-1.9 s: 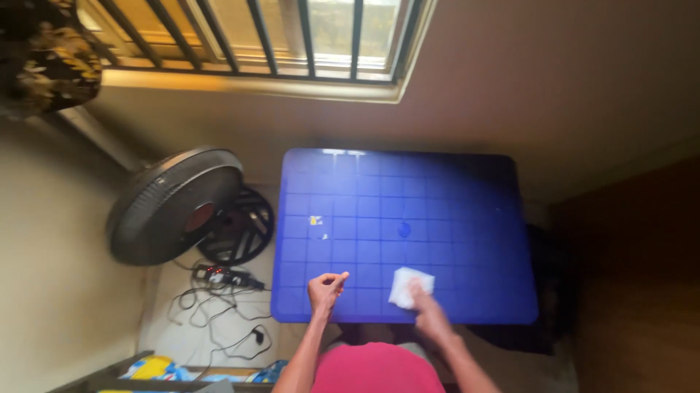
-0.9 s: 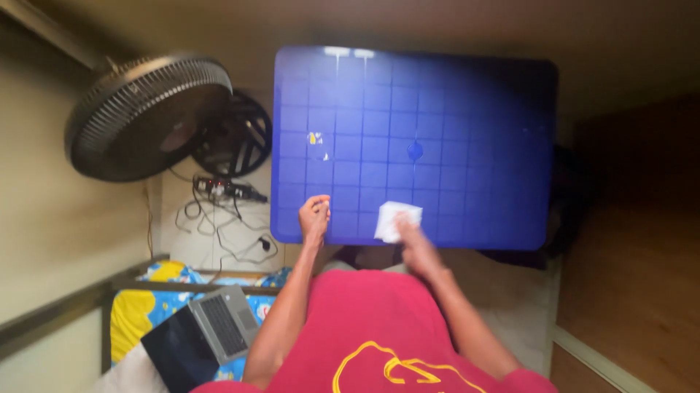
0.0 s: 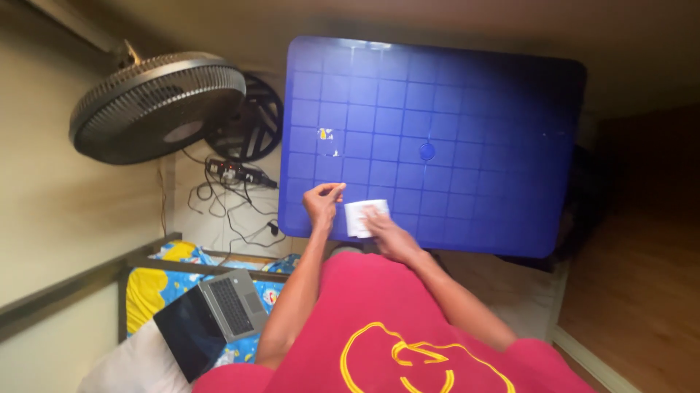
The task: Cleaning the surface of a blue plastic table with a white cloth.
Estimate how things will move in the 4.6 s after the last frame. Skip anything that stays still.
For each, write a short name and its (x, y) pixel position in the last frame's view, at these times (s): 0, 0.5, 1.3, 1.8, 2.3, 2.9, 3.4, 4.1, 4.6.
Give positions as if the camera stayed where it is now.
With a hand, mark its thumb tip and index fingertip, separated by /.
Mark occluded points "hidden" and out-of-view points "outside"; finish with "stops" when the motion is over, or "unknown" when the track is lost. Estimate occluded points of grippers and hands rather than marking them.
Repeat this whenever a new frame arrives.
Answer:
folded white cloth: (367, 218) (403, 94) (293, 192) (403, 184) (336, 192) (415, 226) (417, 217) stops
left hand: (343, 184)/(340, 185) (322, 193)/(321, 194) (299, 177)/(303, 177) (324, 178)/(328, 178) (316, 200)/(321, 206) (332, 180)/(335, 193) (326, 149)/(317, 155) (331, 131)/(328, 120) (325, 127)/(327, 125)
right hand: (382, 238)/(362, 217) (397, 121)/(399, 90) (315, 223)/(307, 208) (414, 206)/(396, 182) (347, 218)/(329, 192) (425, 247)/(408, 224) (419, 244)/(410, 214) (418, 242)/(411, 210) (415, 239)/(410, 209)

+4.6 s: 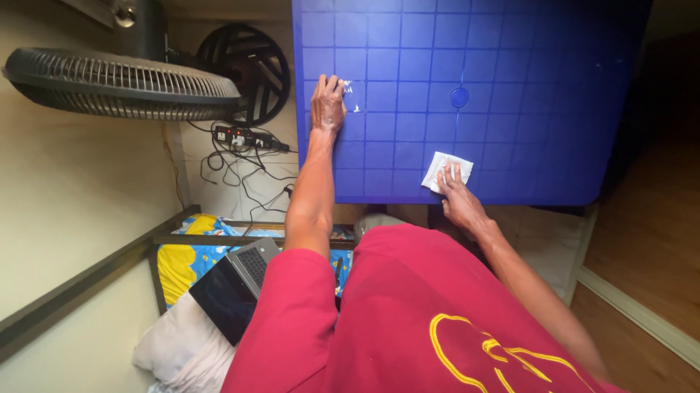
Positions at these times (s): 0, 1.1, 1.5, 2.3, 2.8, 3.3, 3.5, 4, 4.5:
folded white cloth: (447, 174) (446, 173) (446, 175) (448, 173) (448, 176) (430, 133) (409, 112) (427, 176) (432, 178)
left hand: (339, 90)/(341, 87) (343, 92)/(338, 86) (314, 84)/(316, 83) (333, 94)/(327, 98) (335, 100)/(331, 101) (344, 126)/(345, 130) (345, 131)/(344, 135) (338, 119)/(337, 122) (336, 103)/(333, 99)
right hand: (447, 203)/(439, 171) (449, 199)/(437, 170) (452, 201)/(439, 173) (460, 198)/(440, 172) (458, 201)/(439, 175) (440, 162)/(422, 134) (415, 146)/(400, 114) (433, 207)/(420, 175) (438, 207)/(423, 176)

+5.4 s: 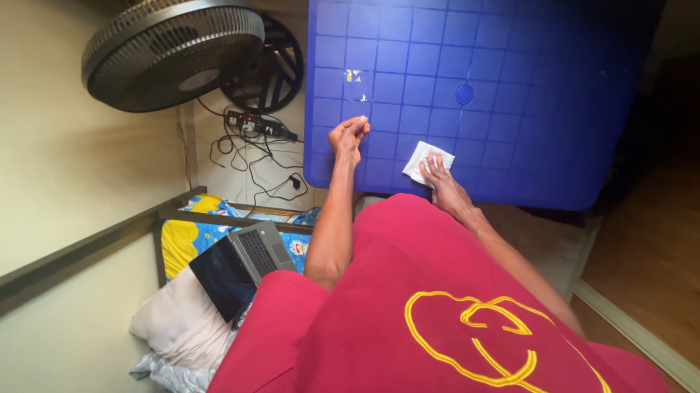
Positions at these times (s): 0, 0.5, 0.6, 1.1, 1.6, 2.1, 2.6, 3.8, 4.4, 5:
folded white cloth: (429, 164) (440, 152) (446, 136) (411, 161) (477, 144) (405, 151) (489, 133) (503, 143) (419, 175) (487, 105)
left hand: (363, 118)/(361, 118) (359, 127)/(358, 119) (359, 127)/(358, 119) (361, 119)/(366, 119) (377, 124)/(374, 129) (381, 119)/(381, 128) (388, 131)/(388, 127) (397, 140)/(398, 140) (382, 136)/(387, 146) (381, 128)/(384, 148)
right hand: (438, 193)/(419, 162) (448, 184)/(430, 151) (452, 169)/(437, 135) (416, 190)/(402, 159) (474, 172)/(469, 140) (413, 183)/(394, 154) (477, 163)/(481, 129) (490, 166)/(494, 138) (427, 203)/(411, 177) (467, 137)/(478, 101)

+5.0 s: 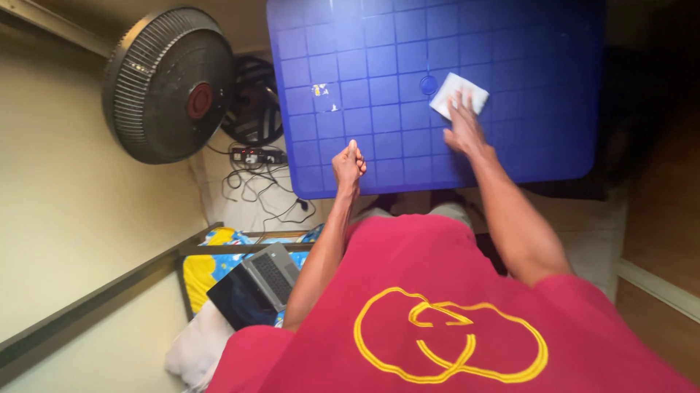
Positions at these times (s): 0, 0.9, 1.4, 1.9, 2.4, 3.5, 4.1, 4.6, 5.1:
folded white cloth: (459, 98) (469, 140) (366, 111) (381, 180) (301, 144) (441, 129) (332, 154) (400, 192) (465, 122)
left hand: (352, 140)/(359, 158) (360, 140)/(369, 150) (316, 147)/(323, 164) (329, 161)/(327, 165) (279, 180)/(283, 185) (354, 142)/(352, 139) (317, 166)/(317, 164) (335, 152)/(338, 162) (397, 114)/(394, 139)
right hand: (446, 134)/(450, 96) (475, 170)/(461, 139) (380, 141)/(359, 110) (402, 198)/(375, 183) (325, 159)/(298, 153) (435, 161)/(433, 124) (350, 181)/(327, 157) (418, 216)/(393, 194) (459, 151)/(456, 119)

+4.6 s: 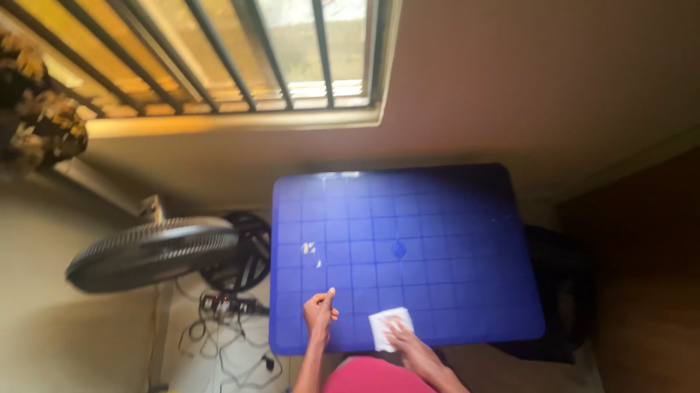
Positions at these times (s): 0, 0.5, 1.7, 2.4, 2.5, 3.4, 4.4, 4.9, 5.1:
folded white cloth: (392, 330) (441, 266) (400, 339) (424, 219) (393, 230) (443, 237) (440, 257) (344, 221) (342, 247)
left hand: (332, 289)/(334, 299) (389, 257)/(386, 278) (382, 229)/(386, 234) (398, 305)/(386, 288) (368, 293)/(350, 267) (395, 300)/(389, 298) (335, 264)/(332, 271) (329, 267)/(324, 271) (328, 267)/(323, 272)
right hand: (411, 356)/(385, 332) (439, 291)/(434, 263) (406, 363)/(395, 354) (411, 242)/(416, 216) (386, 256)/(386, 233) (438, 257)/(436, 237) (446, 278)/(434, 263) (346, 245)/(337, 225) (352, 267)/(336, 253)

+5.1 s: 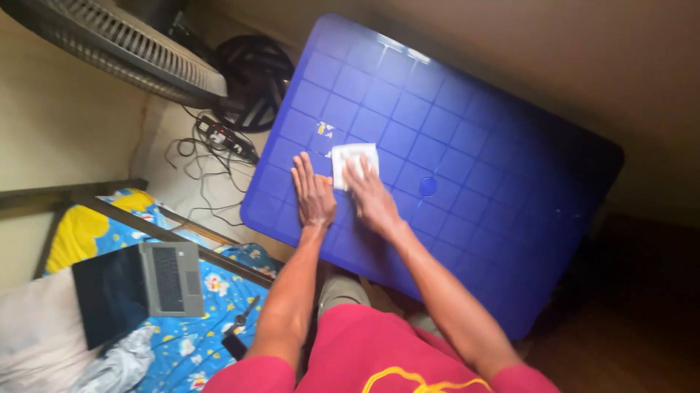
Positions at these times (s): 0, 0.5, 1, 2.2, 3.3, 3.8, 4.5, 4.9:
folded white cloth: (355, 166) (420, 138) (347, 150) (422, 111) (378, 53) (293, 84) (374, 198) (398, 232)
right hand: (355, 195)/(345, 170) (403, 161)/(410, 137) (345, 180)/(334, 155) (407, 132)/(412, 106) (364, 73)/(370, 46) (301, 113)/(283, 92) (377, 229)/(366, 200) (390, 259)/(390, 230)

